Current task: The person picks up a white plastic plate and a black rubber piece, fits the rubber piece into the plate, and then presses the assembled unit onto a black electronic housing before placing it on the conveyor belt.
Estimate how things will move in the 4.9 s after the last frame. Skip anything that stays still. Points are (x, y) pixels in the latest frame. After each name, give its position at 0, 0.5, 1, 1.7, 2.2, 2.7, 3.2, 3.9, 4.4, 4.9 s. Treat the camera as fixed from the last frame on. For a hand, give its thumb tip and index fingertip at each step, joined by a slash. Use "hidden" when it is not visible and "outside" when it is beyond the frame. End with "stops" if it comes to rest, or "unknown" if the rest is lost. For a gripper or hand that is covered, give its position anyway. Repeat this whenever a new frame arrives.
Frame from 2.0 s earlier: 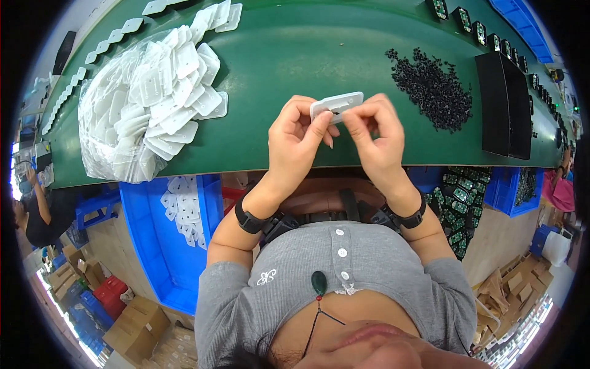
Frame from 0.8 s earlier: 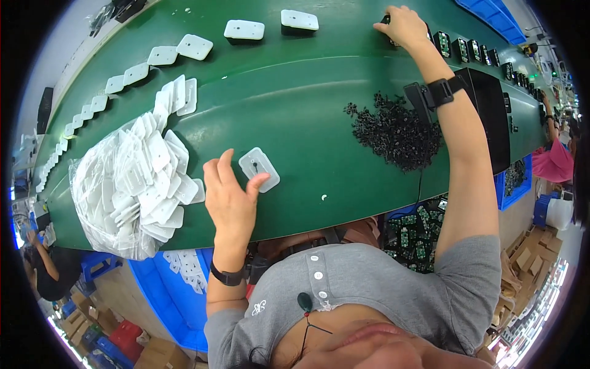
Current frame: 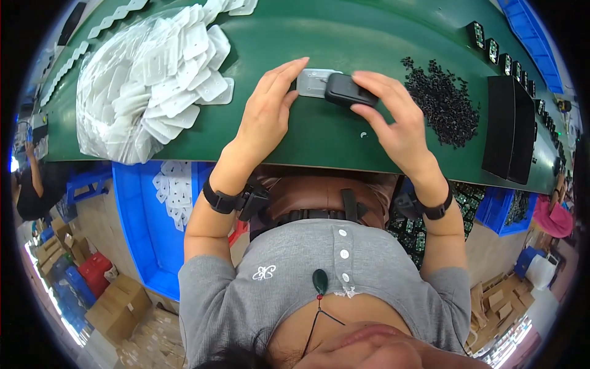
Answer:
white plastic plate: (318, 83) (323, 78) (327, 73) outside outside stops
white plastic plate: hidden hidden hidden (205, 44) (209, 50) (267, 60) (359, 100) (343, 100) (348, 98) (349, 99)
black electronic housing: (350, 90) (318, 83) (318, 63) outside outside stops
small black rubber piece: hidden hidden hidden hidden hidden hidden (374, 93) (349, 108) (340, 106) (342, 107)
left hand: (292, 94)/(308, 63) (285, 101)/(310, 75) (314, 89)/(303, 69) (206, 61)/(201, 48) (211, 61)/(198, 37) (256, 79)/(270, 41) (347, 100)/(356, 84) (335, 111)/(333, 86) (336, 112)/(338, 107) (337, 111)/(338, 111)
right hand: (360, 107)/(359, 77) (332, 95)/(320, 72) (329, 79)/(331, 39) outside (418, 25)/(422, 17) (404, 62)/(408, 58) (384, 92)/(382, 76) (356, 118)/(362, 113) (347, 110)/(355, 111) (349, 114)/(354, 112)

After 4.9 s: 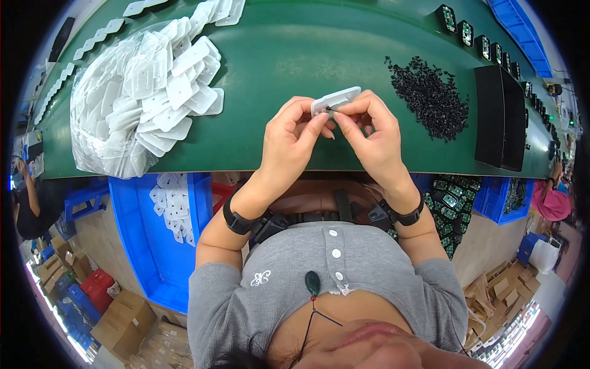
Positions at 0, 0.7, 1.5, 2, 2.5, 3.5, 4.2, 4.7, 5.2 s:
white plastic plate: (336, 101) (334, 111) (297, 98) (302, 90) (320, 96) hidden (397, 13) outside outside
black electronic housing: (447, 18) (447, 18) (447, 18) (395, 22) (367, 111) (316, 95) (390, 12) outside outside
small black rubber piece: (329, 109) (309, 104) (288, 99) (296, 91) (325, 97) hidden hidden hidden hidden
left hand: (325, 114)/(326, 113) (326, 119)/(324, 116) (280, 83)/(283, 80) (310, 113)/(290, 77) (304, 109)/(314, 82) (310, 114)/(308, 85) (211, 63)/(203, 53) (178, 59)/(184, 32) (272, 91)/(268, 71)
right hand: (337, 116)/(342, 113) (334, 118)/(338, 114) (399, 25)/(416, 9) (396, 35)/(396, 8) (379, 129)/(378, 99) (339, 102)/(329, 70) (413, 18)/(409, 1) outside outside

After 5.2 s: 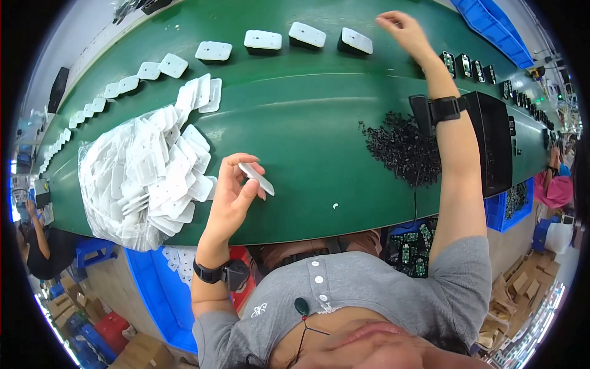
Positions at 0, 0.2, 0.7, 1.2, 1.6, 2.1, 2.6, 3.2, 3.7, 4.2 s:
white plastic plate: (256, 178) (268, 179) (296, 185) (323, 186) (327, 182) (320, 183) (317, 182) (299, 177) (279, 173) (296, 178)
black electronic housing: (447, 64) (427, 63) (417, 58) (417, 58) (417, 58) (417, 58) (417, 58) (417, 58) (377, 71) (347, 182)
small black rubber piece: hidden hidden hidden hidden hidden (322, 178) (307, 175) (289, 172) (275, 169) (304, 170)
left hand: (258, 179)/(252, 156) (263, 174)/(261, 168) (279, 176)/(279, 176) (308, 178)/(314, 172) (324, 178)/(331, 168) (315, 181)/(315, 171) (311, 182)/(307, 184) (275, 167)/(278, 158) (290, 179)/(263, 149) (285, 181)/(292, 159)
right hand: (378, 26)/(381, 21) (420, 35)/(431, 32) (391, 110)/(396, 106) (371, 132)/(372, 131) (339, 171)/(341, 161) (330, 180)/(332, 176) (319, 181)/(326, 179) (331, 158)/(339, 141) (367, 74)/(369, 52) (354, 194)/(350, 173)

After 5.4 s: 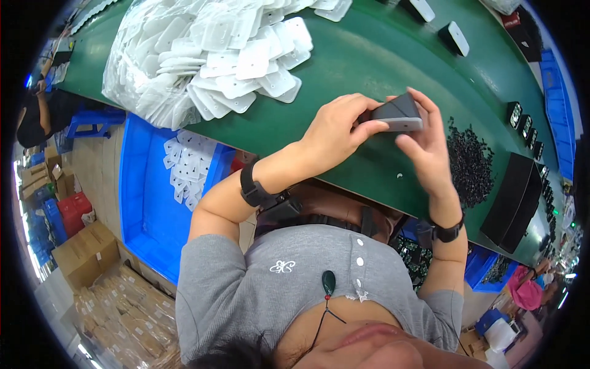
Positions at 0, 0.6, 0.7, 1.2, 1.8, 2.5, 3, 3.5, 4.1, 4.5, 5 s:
white plastic plate: (398, 124) (472, 51) (476, 54) (472, 44) stops
white plastic plate: hidden (242, 64) (244, 61) (275, 72) (390, 127) (389, 135) (393, 139) (393, 143) (362, 112) (366, 104) (388, 132)
black electronic housing: (396, 110) (466, 53) (470, 53) (464, 45) stops
black electronic housing: (514, 114) (514, 114) (514, 114) (514, 114) (514, 114) (514, 114) (514, 114) (514, 114) (507, 99) (456, 179) (426, 154)
small black rubber piece: hidden hidden hidden hidden (423, 122) (390, 135) (385, 144) (374, 124) (362, 105) (370, 101) (394, 135)
left hand: (378, 129)/(374, 107) (258, 74)/(229, 55) (256, 72)/(233, 50) (277, 85)/(275, 54) (382, 128)/(393, 115) (377, 136)/(384, 119) (381, 147)/(380, 142) (381, 142)/(380, 141) (363, 91)/(364, 86) (358, 119)/(366, 89) (356, 123)/(388, 109)
right hand: (401, 129)/(407, 87) (474, 48)/(476, 44) (479, 50)/(475, 44) (445, 113)/(459, 105) (431, 123)/(427, 115) (398, 144)/(403, 142) (388, 149)/(395, 152) (392, 148)/(404, 143) (500, 89)/(510, 90) (412, 167)/(431, 147) (418, 166)/(431, 146)

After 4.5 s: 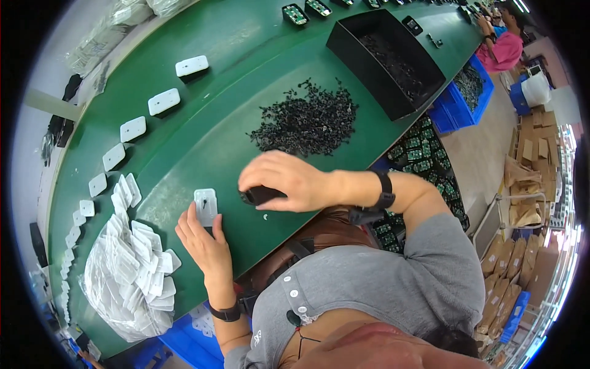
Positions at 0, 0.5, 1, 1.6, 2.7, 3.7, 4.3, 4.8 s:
white plastic plate: (206, 207) (229, 205) (230, 199) (230, 191) (225, 44) hidden hidden hidden
white plastic plate: hidden hidden hidden hidden hidden hidden (216, 189) (217, 167)
black electronic housing: (263, 193) (247, 191) (230, 205) (219, 191) (224, 52) hidden hidden hidden
small black rubber piece: (205, 202) (233, 201) hidden hidden hidden hidden hidden hidden
small stack of white plastic plates: (129, 191) (129, 191) (129, 191) (129, 191) (156, 209) (174, 220) (173, 227) (173, 227)
left hand: (216, 216)/(192, 204) (215, 224)/(208, 201) (221, 230)/(216, 206) (228, 206)/(214, 197) (160, 211)/(142, 202) (168, 213)/(159, 203) (219, 197)/(212, 181) (228, 177)/(220, 169)
right hand: (262, 203)/(246, 184) (266, 194)/(246, 182) (248, 204)/(223, 202) (224, 198)/(210, 164) (220, 44)/(217, 41) (265, 105)/(263, 96) (246, 130)/(245, 126) (222, 162)/(220, 159)

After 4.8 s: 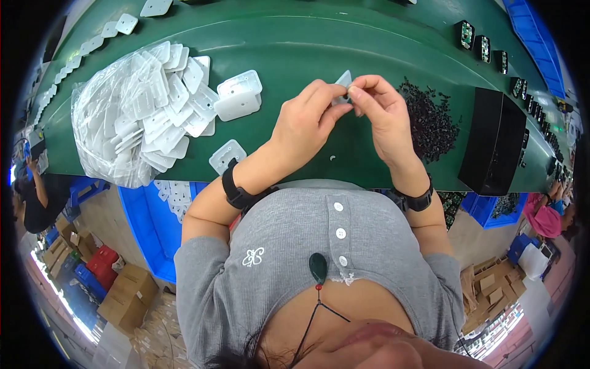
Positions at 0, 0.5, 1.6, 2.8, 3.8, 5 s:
white plastic plate: (341, 89) (342, 97) (336, 112) (312, 83) hidden hidden
black electronic housing: (466, 35) (466, 35) (466, 35) (368, 119) (322, 98) (323, 110)
small black rubber piece: hidden (343, 106) (334, 116) (313, 79) hidden hidden
left hand: (341, 105)/(342, 93) (328, 105)/(334, 93) (328, 115)/(325, 118) (307, 103)/(304, 68) (295, 110)/(312, 88) (294, 112)/(315, 91)
right hand: (352, 91)/(350, 85) (352, 109)/(359, 105) (345, 113)/(363, 102) (360, 128)/(380, 101) (334, 110)/(326, 86) (338, 123)/(337, 99)

